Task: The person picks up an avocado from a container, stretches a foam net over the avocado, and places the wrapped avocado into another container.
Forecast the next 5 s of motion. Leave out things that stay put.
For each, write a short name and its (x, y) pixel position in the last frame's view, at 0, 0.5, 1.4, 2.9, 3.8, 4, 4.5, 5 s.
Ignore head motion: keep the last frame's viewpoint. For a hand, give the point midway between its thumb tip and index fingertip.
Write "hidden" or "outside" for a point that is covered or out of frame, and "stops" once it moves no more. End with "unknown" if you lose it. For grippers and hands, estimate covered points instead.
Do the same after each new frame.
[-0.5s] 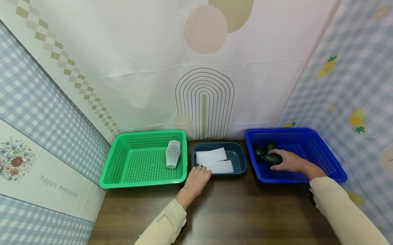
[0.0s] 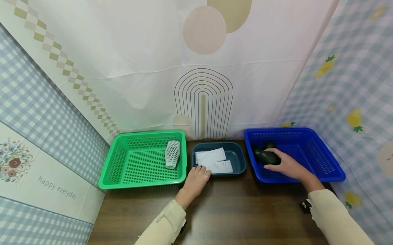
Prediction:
dark green avocado: (268, 158) (258, 165) (237, 193) stops
left hand: (207, 174) (207, 173) (208, 174) (208, 173) (208, 173) (208, 174) (211, 168) (212, 165)
right hand: (265, 157) (253, 164) (235, 191) (235, 193) (237, 191) (237, 188) (236, 174) (230, 166)

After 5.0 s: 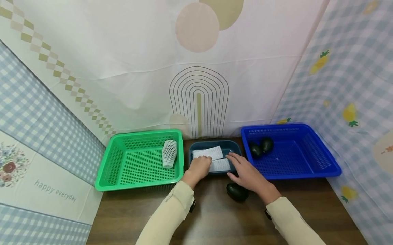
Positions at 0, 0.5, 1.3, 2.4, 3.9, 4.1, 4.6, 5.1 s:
white foam net: (217, 165) (217, 166) (220, 158) (223, 161) (221, 164) (221, 165) (226, 164) (222, 165)
left hand: (210, 163) (209, 165) (211, 157) (215, 161) (218, 149) (219, 151) (228, 161) (220, 153)
right hand: (228, 165) (228, 163) (237, 156) (234, 158) (234, 168) (234, 168) (230, 162) (232, 166)

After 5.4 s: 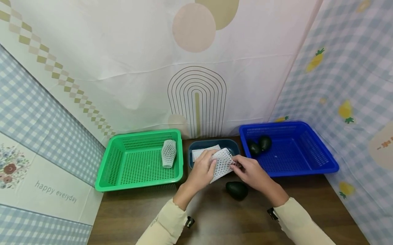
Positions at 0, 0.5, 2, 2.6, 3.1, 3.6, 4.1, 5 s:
dark green avocado: (236, 190) (236, 190) (237, 190) (238, 189) (239, 179) (245, 163) (240, 154) (232, 160)
white foam net: (222, 164) (221, 163) (209, 159) (208, 159) (209, 159) (213, 160) (216, 160) (221, 163)
left hand: (219, 155) (224, 162) (206, 162) (206, 162) (208, 161) (211, 161) (213, 161) (221, 163)
right hand: (232, 165) (228, 164) (238, 186) (238, 187) (239, 178) (247, 162) (244, 153) (235, 159)

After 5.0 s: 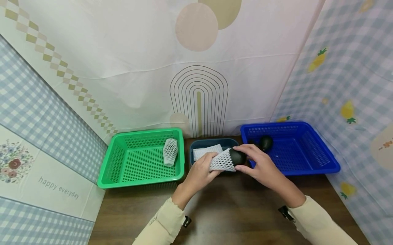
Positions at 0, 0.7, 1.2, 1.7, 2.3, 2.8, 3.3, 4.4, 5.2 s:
dark green avocado: (233, 159) (226, 162) (226, 163) (225, 162) (221, 164) (218, 164) (206, 158) (165, 142) (156, 140)
white foam net: (222, 161) (222, 164) (222, 164) (221, 162) (222, 164) (221, 164) (209, 158) (165, 141) (157, 140)
left hand: (222, 162) (225, 165) (225, 164) (219, 163) (223, 164) (222, 164) (208, 157) (167, 140) (157, 139)
right hand: (236, 158) (230, 162) (229, 161) (235, 159) (226, 163) (223, 163) (226, 156) (187, 178) (185, 181)

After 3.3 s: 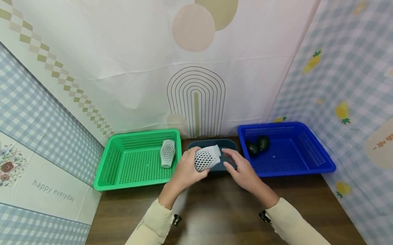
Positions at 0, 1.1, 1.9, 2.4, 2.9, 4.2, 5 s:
dark green avocado: (203, 159) (162, 143) (153, 141) (153, 145) (154, 147) (154, 150) (154, 150)
white foam net: (206, 159) (162, 142) (154, 141) (153, 146) (154, 148) (153, 152) (153, 152)
left hand: (206, 158) (165, 141) (154, 140) (153, 144) (156, 150) (161, 143) (192, 160)
right hand: (223, 156) (184, 179) (183, 182) (183, 182) (183, 182) (193, 180) (226, 167)

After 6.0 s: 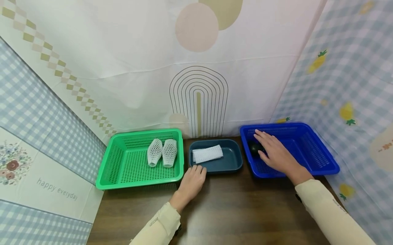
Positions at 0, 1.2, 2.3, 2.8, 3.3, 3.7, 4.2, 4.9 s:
dark green avocado: (265, 143) (265, 143) (267, 151) (271, 153) (271, 147) (269, 149) (258, 157) (236, 183)
right hand: (257, 144) (265, 147) (270, 151) (274, 152) (271, 148) (267, 149) (254, 156) (233, 182)

